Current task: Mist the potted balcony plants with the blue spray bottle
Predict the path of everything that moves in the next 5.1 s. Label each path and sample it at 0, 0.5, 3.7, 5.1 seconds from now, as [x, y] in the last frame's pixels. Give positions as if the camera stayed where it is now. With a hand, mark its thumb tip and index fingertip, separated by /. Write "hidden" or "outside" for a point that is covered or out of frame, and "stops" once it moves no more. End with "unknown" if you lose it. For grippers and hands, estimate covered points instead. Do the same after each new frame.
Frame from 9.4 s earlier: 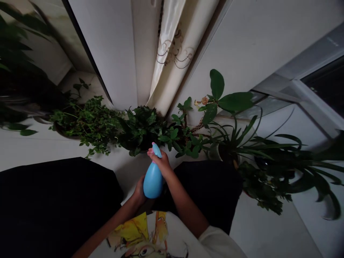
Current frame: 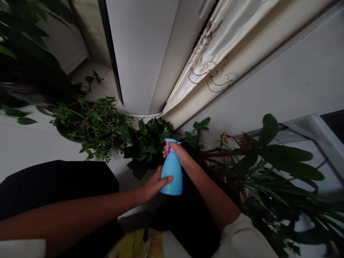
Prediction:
blue spray bottle with pink trigger: [172, 171] [173, 172] [165, 203] [149, 162]
right hand: [167, 144]/[164, 142] [165, 146]/[163, 143] [165, 171]/[146, 175] [153, 180]/[147, 162]

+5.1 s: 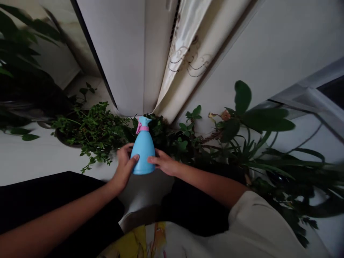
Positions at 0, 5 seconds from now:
blue spray bottle with pink trigger: [143, 149] [127, 171]
left hand: [135, 152]/[133, 145] [138, 146]/[137, 141]
right hand: [146, 161]/[142, 151] [127, 195]/[128, 170]

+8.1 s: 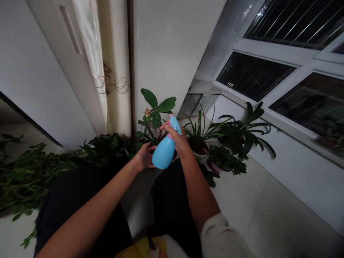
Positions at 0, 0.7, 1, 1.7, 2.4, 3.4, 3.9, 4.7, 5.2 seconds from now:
blue spray bottle with pink trigger: [165, 148] [162, 147] [162, 147] [163, 146] [162, 146] [160, 146] [163, 147] [162, 155] [164, 155]
left hand: [154, 143]/[160, 148] [154, 144]/[159, 148] [154, 146]/[158, 148] [153, 144]/[158, 142] [152, 149]/[155, 149] [143, 153]/[152, 154] [152, 153]/[154, 153] [153, 161]/[156, 166] [154, 163]/[156, 168]
right hand: [165, 125]/[165, 126] [163, 123]/[162, 125] [163, 124]/[162, 127] [168, 121]/[167, 123] [162, 125]/[162, 124] [154, 126]/[156, 129] [163, 129]/[162, 127] [154, 134]/[155, 137] [158, 134]/[159, 137]

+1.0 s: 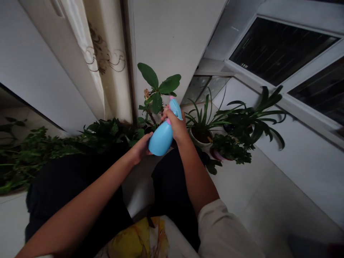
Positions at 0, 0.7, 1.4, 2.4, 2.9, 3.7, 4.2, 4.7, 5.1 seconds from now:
blue spray bottle with pink trigger: [163, 134] [164, 133] [163, 133] [160, 133] [164, 135] [163, 143] [165, 143] [168, 146] [168, 147]
left hand: [154, 132]/[160, 135] [153, 130]/[158, 128] [152, 136]/[156, 136] [143, 140]/[152, 141] [152, 140]/[155, 140] [154, 149]/[157, 154] [155, 151]/[156, 156] [157, 152]/[164, 155] [159, 152]/[165, 155]
right hand: [164, 107]/[163, 111] [170, 104]/[169, 107] [163, 108]/[162, 107] [154, 111]/[156, 113] [163, 113]/[163, 111] [154, 120]/[155, 123] [158, 120]/[160, 123] [166, 124]/[167, 127] [164, 126]/[165, 128]

